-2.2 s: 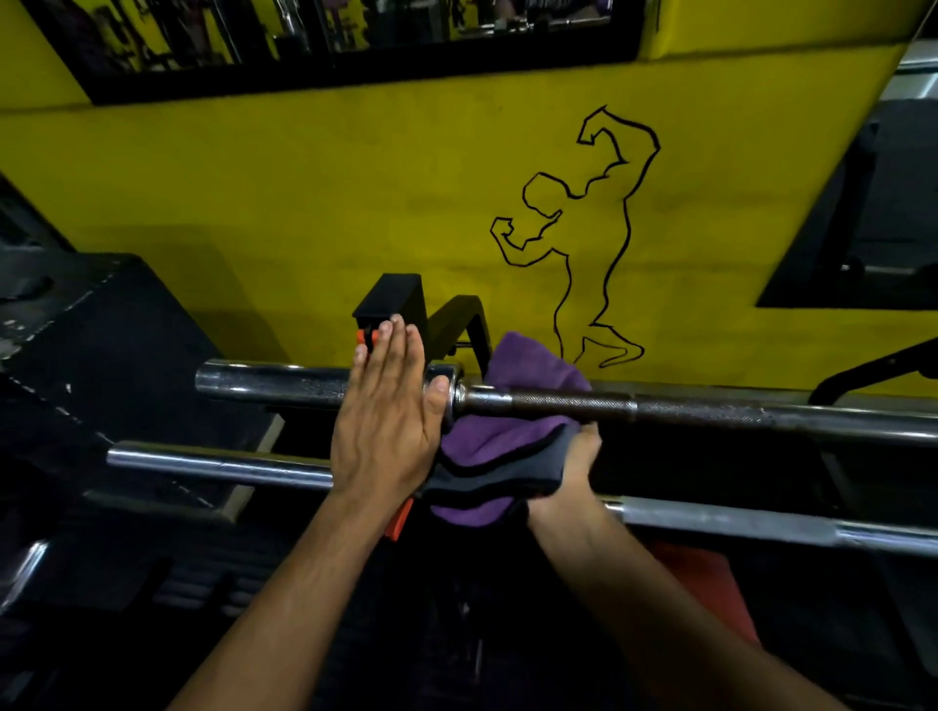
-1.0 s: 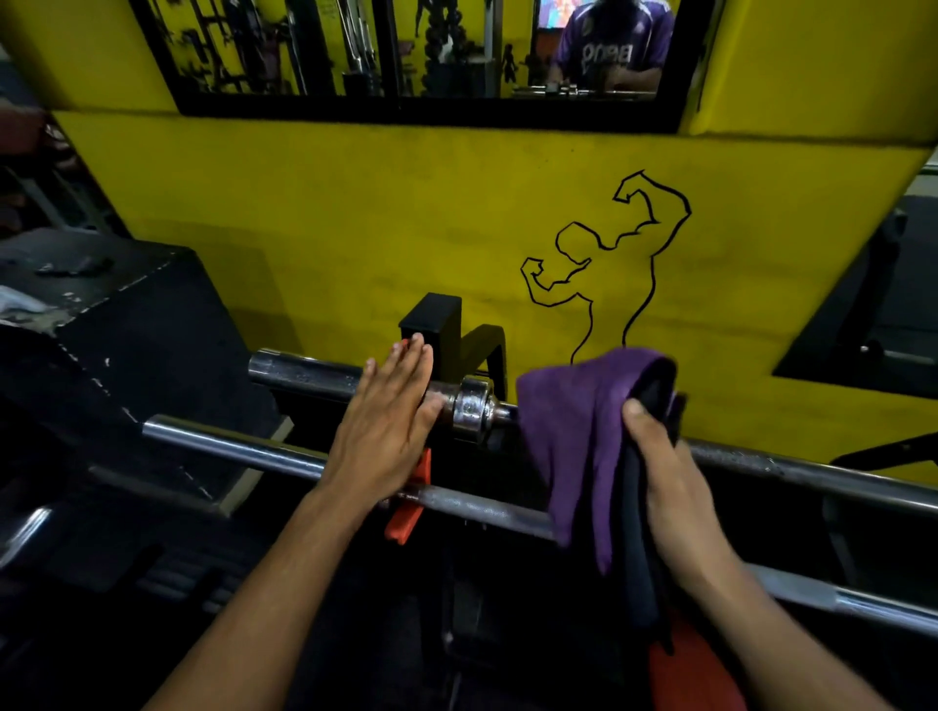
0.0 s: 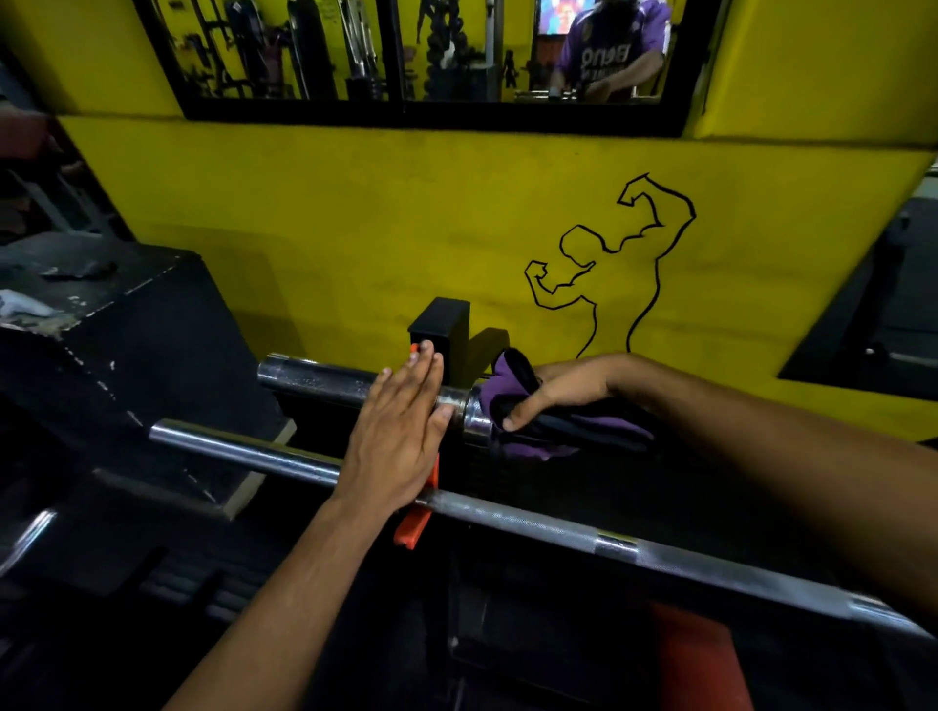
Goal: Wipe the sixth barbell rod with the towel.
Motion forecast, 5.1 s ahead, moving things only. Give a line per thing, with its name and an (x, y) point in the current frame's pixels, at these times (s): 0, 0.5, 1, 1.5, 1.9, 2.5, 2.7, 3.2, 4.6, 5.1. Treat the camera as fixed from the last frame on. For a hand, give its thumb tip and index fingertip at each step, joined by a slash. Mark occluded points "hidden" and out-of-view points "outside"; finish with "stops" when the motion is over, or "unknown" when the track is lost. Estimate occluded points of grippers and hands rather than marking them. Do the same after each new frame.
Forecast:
purple and dark gray towel: (539, 415) (546, 417) (551, 425) (559, 440) (536, 422) (439, 392) (482, 410) (491, 400) hidden hidden
left hand: (444, 401)/(433, 354) (445, 403)/(433, 355) (444, 406)/(432, 355) (448, 406)/(433, 352) (396, 382)/(400, 325) (369, 384)/(397, 335) (371, 392)/(400, 343) (369, 390)/(402, 345) (378, 391)/(400, 345) (376, 390)/(401, 346)
right hand: (504, 428)/(506, 429) (506, 415)/(521, 449) (541, 442)/(514, 405) (534, 436)/(513, 417) (516, 430)/(510, 397) (429, 390)/(461, 375) (450, 369)/(471, 386) (448, 373)/(470, 385) unknown

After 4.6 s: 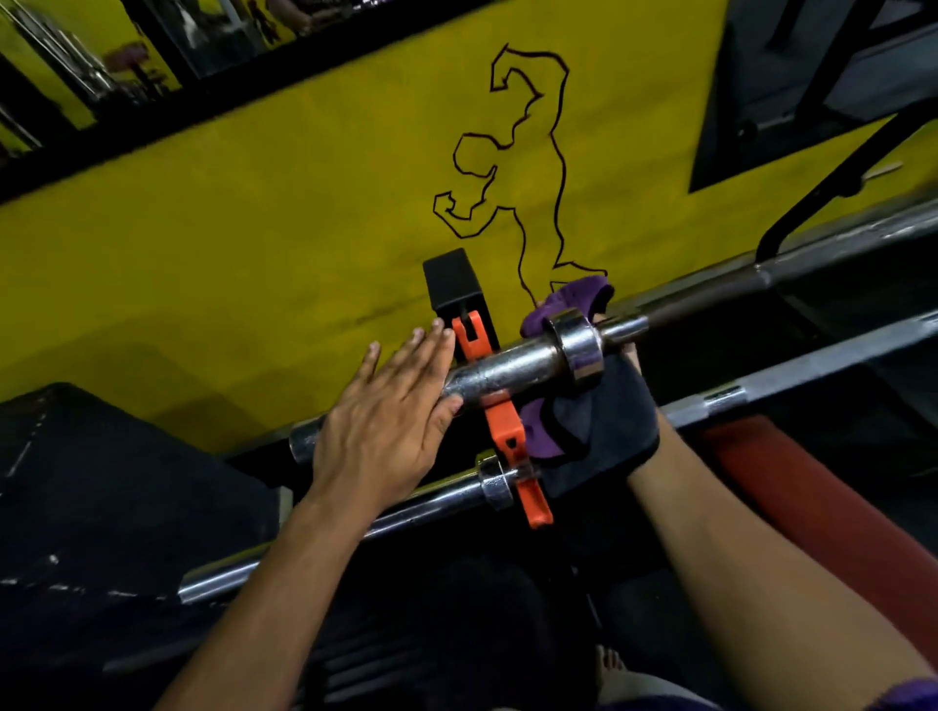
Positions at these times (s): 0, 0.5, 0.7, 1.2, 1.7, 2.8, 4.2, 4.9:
purple and dark gray towel: hidden hidden hidden (567, 402) (496, 389) (477, 427) (379, 413) (237, 504)
left hand: (451, 393)/(437, 332) (452, 393)/(438, 333) (451, 394)/(442, 334) (408, 415)/(421, 341) (373, 543)/(384, 476) (364, 545)/(380, 495) (358, 543)/(375, 493) (349, 547)/(370, 519)

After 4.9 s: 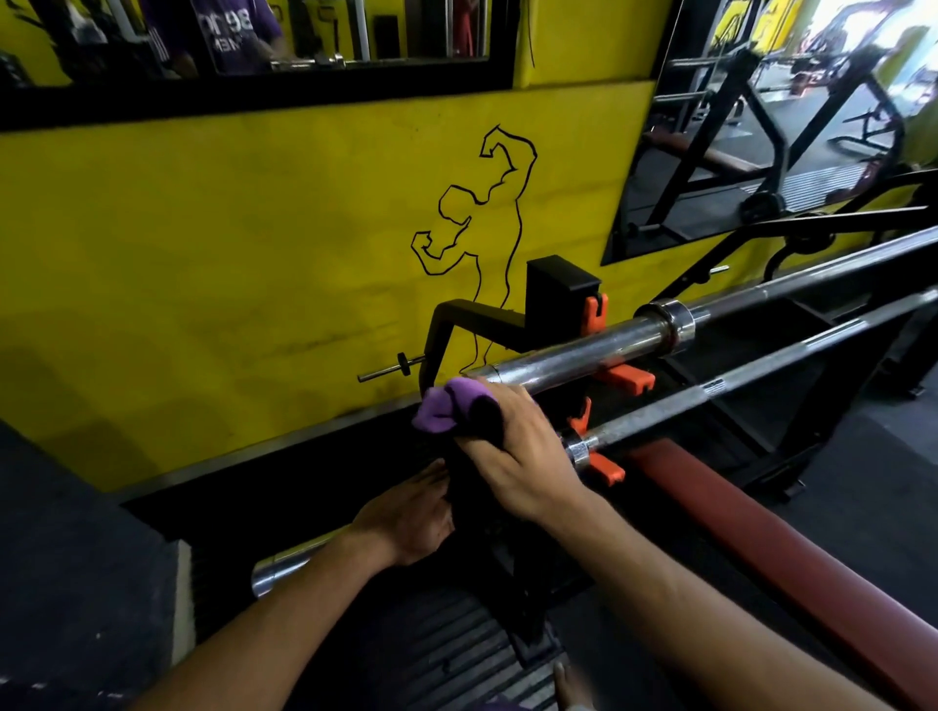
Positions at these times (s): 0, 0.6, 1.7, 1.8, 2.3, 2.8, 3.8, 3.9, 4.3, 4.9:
purple and dark gray towel: (466, 425) (685, 460) (641, 419) (634, 419) (641, 416) (630, 419) (552, 429) (552, 426) (452, 456) (448, 457)
left hand: (457, 513)/(469, 488) (470, 514)/(487, 461) (470, 511)/(480, 460) (472, 511)/(482, 460) (467, 512)/(479, 461) (467, 515)/(480, 461) (400, 532)/(416, 483) (400, 532)/(416, 484) (406, 525)/(409, 504) (403, 545)/(408, 500)
right hand: (461, 426)/(450, 399) (729, 417)/(693, 410) (642, 371)/(637, 364) (645, 366)/(627, 366) (639, 376)/(625, 378) (631, 374)/(611, 373) (618, 393)/(595, 373) (622, 392)/(598, 371) (530, 400)/(496, 388) (529, 399)/(499, 395)

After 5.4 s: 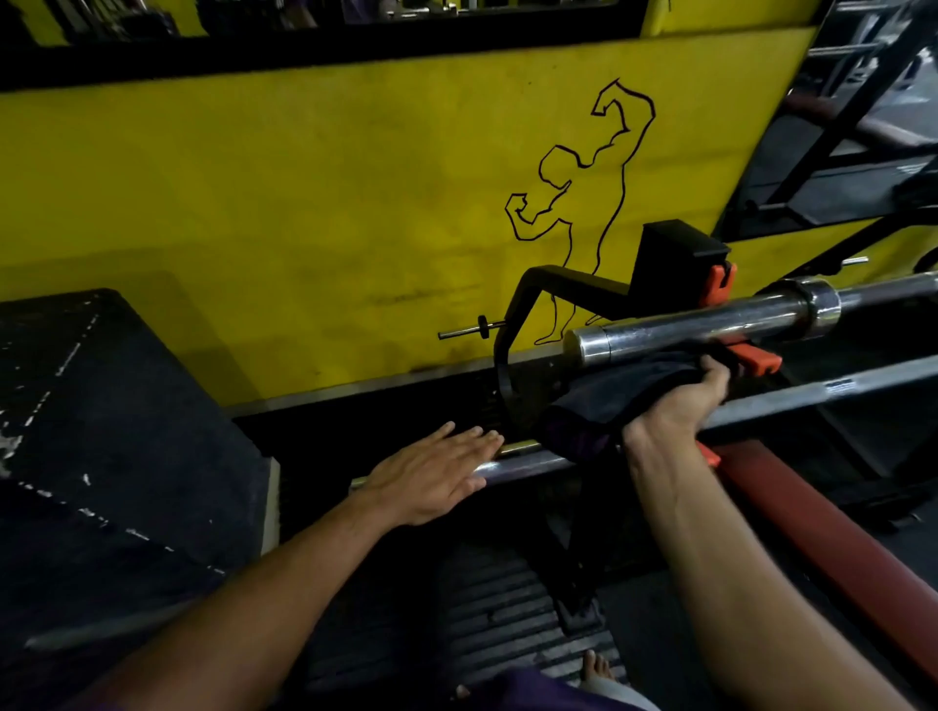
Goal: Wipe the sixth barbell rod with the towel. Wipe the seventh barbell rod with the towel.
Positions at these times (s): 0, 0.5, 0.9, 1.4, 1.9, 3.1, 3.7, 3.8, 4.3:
purple and dark gray towel: (619, 403) (598, 458) (698, 508) (876, 548) (936, 559) hidden hidden hidden hidden
left hand: (482, 475)/(497, 431) (485, 480)/(498, 434) (566, 475)/(569, 440) (832, 499)/(831, 502) (905, 505)/(924, 503) unknown
right hand: (698, 351)/(673, 336) (638, 399)/(615, 402) (720, 449)/(686, 449) (909, 533)/(875, 501) outside unknown

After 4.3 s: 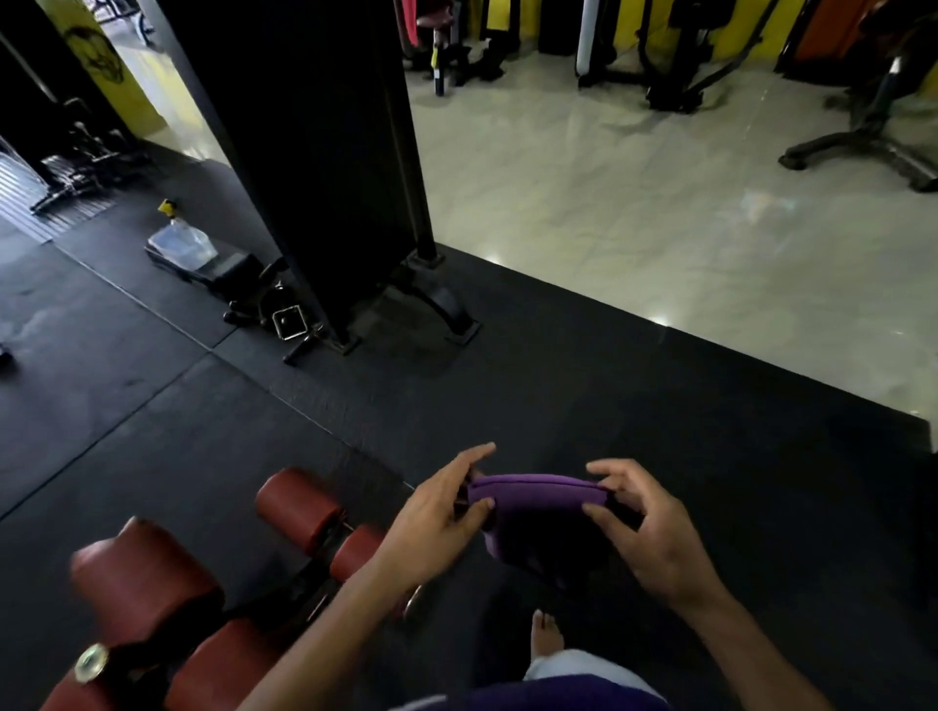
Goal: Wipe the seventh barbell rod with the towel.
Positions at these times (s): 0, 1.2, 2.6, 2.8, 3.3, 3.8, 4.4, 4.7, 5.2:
purple and dark gray towel: (539, 520) (321, 220) outside outside outside outside outside outside outside
left hand: (485, 493)/(499, 463) (291, 212)/(302, 216) outside outside outside outside outside outside outside
right hand: (584, 501)/(582, 468) (320, 202)/(318, 186) outside outside outside outside outside outside outside

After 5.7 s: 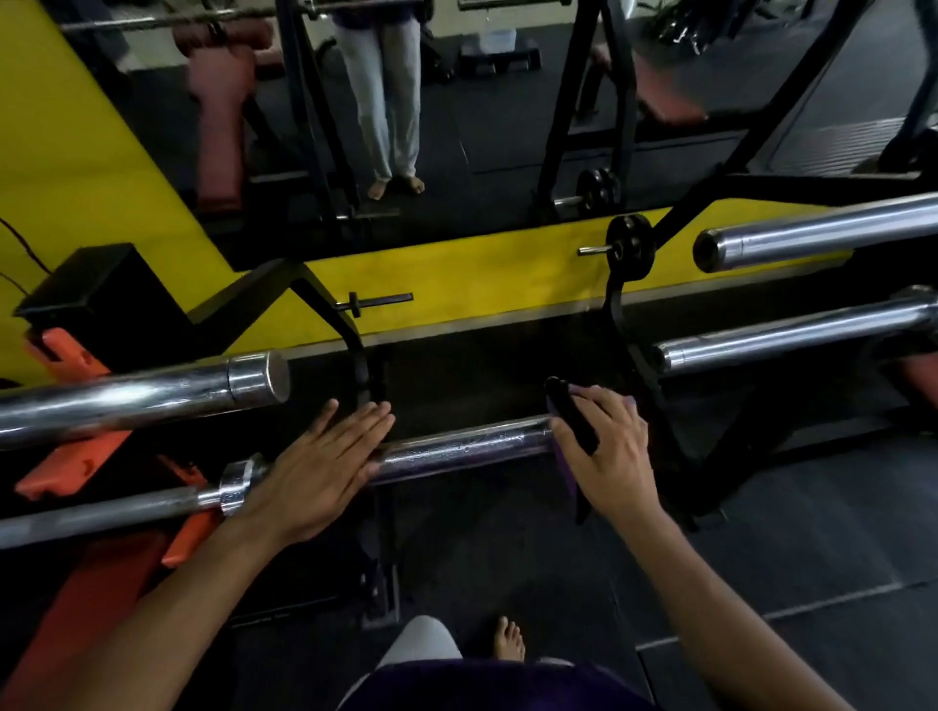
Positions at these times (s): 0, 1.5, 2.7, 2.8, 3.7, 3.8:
purple and dark gray towel: (580, 440) (554, 432) (486, 445) (474, 451) (468, 483) (437, 485)
left hand: (375, 458)/(385, 413) (368, 457)/(369, 416) (241, 501)/(263, 448) (237, 506)/(259, 452) (232, 507)/(250, 454) (231, 508)/(247, 454)
right hand: (556, 423)/(568, 394) (532, 446)/(540, 413) (470, 415)/(481, 403) (464, 424)/(482, 415) (411, 415)/(448, 412) (384, 422)/(420, 417)

